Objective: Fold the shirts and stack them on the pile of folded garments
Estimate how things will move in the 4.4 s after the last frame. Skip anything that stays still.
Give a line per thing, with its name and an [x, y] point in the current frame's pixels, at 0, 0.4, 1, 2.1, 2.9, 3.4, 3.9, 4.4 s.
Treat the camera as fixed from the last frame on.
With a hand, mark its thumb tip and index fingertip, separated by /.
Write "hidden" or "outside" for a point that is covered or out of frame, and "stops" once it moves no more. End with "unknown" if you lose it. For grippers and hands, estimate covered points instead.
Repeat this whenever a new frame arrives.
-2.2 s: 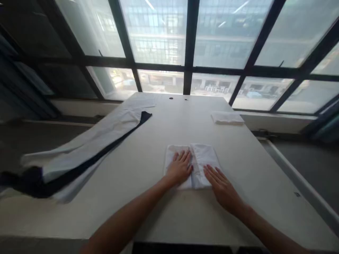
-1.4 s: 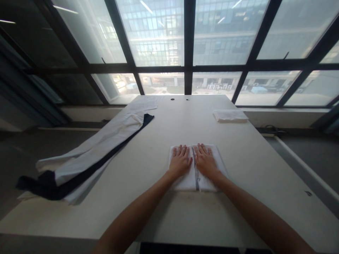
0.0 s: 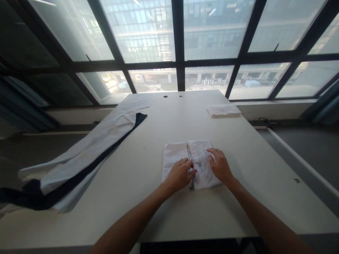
folded white shirt: [192, 164] [191, 164] [191, 164] [189, 165] [190, 165] [192, 164] [182, 165] [173, 165]
left hand: [196, 171]/[193, 169] [200, 184]/[202, 182] [201, 183]/[203, 183] [179, 152]/[180, 144] [188, 162]/[187, 152] [193, 166]/[189, 152] [178, 144]/[182, 144] [169, 150]/[169, 149]
right hand: [210, 155]/[205, 149] [206, 157]/[201, 152] [211, 182]/[205, 182] [192, 157]/[189, 149] [202, 154]/[200, 146] [210, 161]/[206, 155] [179, 152]/[179, 141] [187, 187]/[178, 171]

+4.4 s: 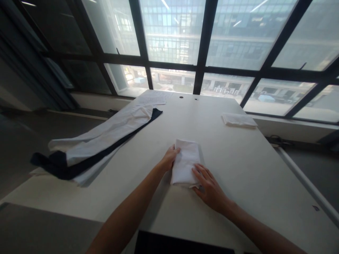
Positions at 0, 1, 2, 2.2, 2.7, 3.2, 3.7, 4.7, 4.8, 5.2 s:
folded white shirt: [186, 163] [188, 163] [197, 167] [196, 167] [198, 167] [210, 171] [223, 168] [245, 109] [242, 113] [242, 114]
left hand: [183, 148]/[182, 147] [185, 147]/[189, 140] [194, 160]/[199, 152] [190, 151]/[192, 144] [181, 146]/[177, 145] [190, 158]/[191, 155] [201, 159]/[195, 159] [193, 153]/[187, 151] [192, 153]/[186, 151] [192, 154]/[188, 154]
right hand: [198, 187]/[191, 169] [190, 186]/[185, 171] [192, 164]/[196, 152] [193, 174]/[203, 161] [215, 189]/[214, 174] [208, 201]/[201, 197] [224, 171]/[218, 168] [248, 112]/[246, 111] [247, 113]/[244, 114] [239, 118]/[241, 115]

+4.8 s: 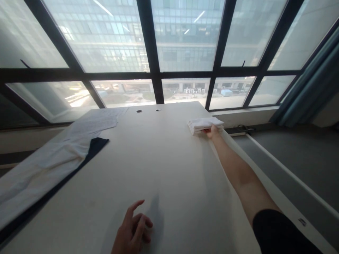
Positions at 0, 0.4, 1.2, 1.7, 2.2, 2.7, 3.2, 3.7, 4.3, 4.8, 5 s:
white collared ruched shirt: [37, 172] [37, 172] [37, 172] [37, 172] outside outside outside [115, 230] [167, 226] [166, 215] [167, 218]
left hand: [146, 214]/[144, 204] [148, 215]/[147, 207] [151, 228]/[157, 217] [109, 221]/[117, 210] unknown
right hand: [211, 120]/[209, 121] [205, 126]/[207, 122] [178, 174]/[178, 165] [179, 181]/[179, 171] [179, 181]/[179, 171] [179, 181]/[179, 171] [179, 180]/[178, 172] [177, 181]/[175, 171] [181, 166]/[177, 156] [184, 146]/[186, 147] [186, 149]/[186, 149]

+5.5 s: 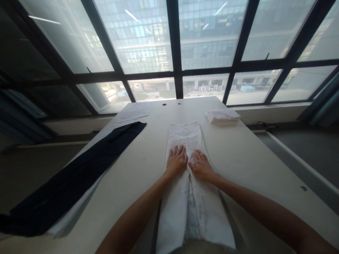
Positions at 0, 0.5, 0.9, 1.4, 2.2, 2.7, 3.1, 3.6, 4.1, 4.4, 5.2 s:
white collared ruched shirt: [189, 171] [187, 159] [193, 160] [188, 160] [183, 159] [182, 161] [177, 159] [176, 160] [183, 156] [183, 156] [185, 158]
left hand: [186, 156]/[185, 148] [184, 153]/[185, 148] [166, 149]/[164, 144] [157, 158]/[158, 151] [162, 161]/[161, 153] [162, 147]/[164, 146] unknown
right hand: [190, 162]/[192, 153] [188, 151]/[186, 143] [221, 142]/[216, 140] [214, 152]/[213, 147] [201, 155]/[201, 147] [188, 157]/[190, 147] [183, 157]/[184, 153] [199, 143]/[198, 144] unknown

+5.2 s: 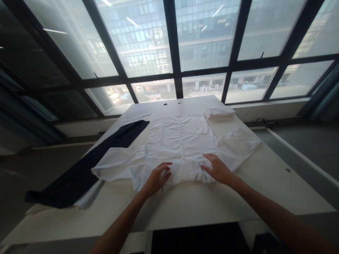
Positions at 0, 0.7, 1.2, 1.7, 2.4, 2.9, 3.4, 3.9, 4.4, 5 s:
left hand: [170, 174]/[170, 174] [182, 160]/[185, 156] [184, 155]/[187, 146] [188, 153]/[189, 145] [188, 153]/[188, 145] [188, 154]/[189, 145] [188, 153]/[189, 145] [175, 158]/[173, 149] [172, 159]/[171, 150] [186, 167]/[186, 156]
right hand: [207, 162]/[204, 152] [197, 157]/[193, 151] [187, 153]/[185, 146] [190, 151]/[188, 144] [203, 141]/[206, 135] [192, 151]/[190, 144] [190, 153]/[188, 145] [201, 152]/[202, 143] [204, 152]/[204, 144] [193, 164]/[193, 154]

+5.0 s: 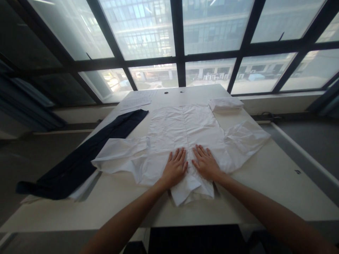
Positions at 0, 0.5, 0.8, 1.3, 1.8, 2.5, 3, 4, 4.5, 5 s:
white collared ruched shirt: [187, 140] [188, 140] [188, 145] [188, 145] [189, 146] [188, 150] stops
left hand: [186, 163]/[186, 151] [164, 161]/[162, 150] [163, 169]/[162, 157] [177, 146]/[177, 137] [184, 136]/[182, 130] [185, 139]/[184, 132] [186, 136]/[184, 129] [188, 134]/[184, 128] stops
right hand: [194, 160]/[194, 149] [213, 153]/[214, 143] [215, 160]/[215, 149] [198, 146]/[197, 137] [195, 134]/[198, 127] [209, 132]/[212, 126] [188, 134]/[190, 128] [195, 132]/[197, 125] stops

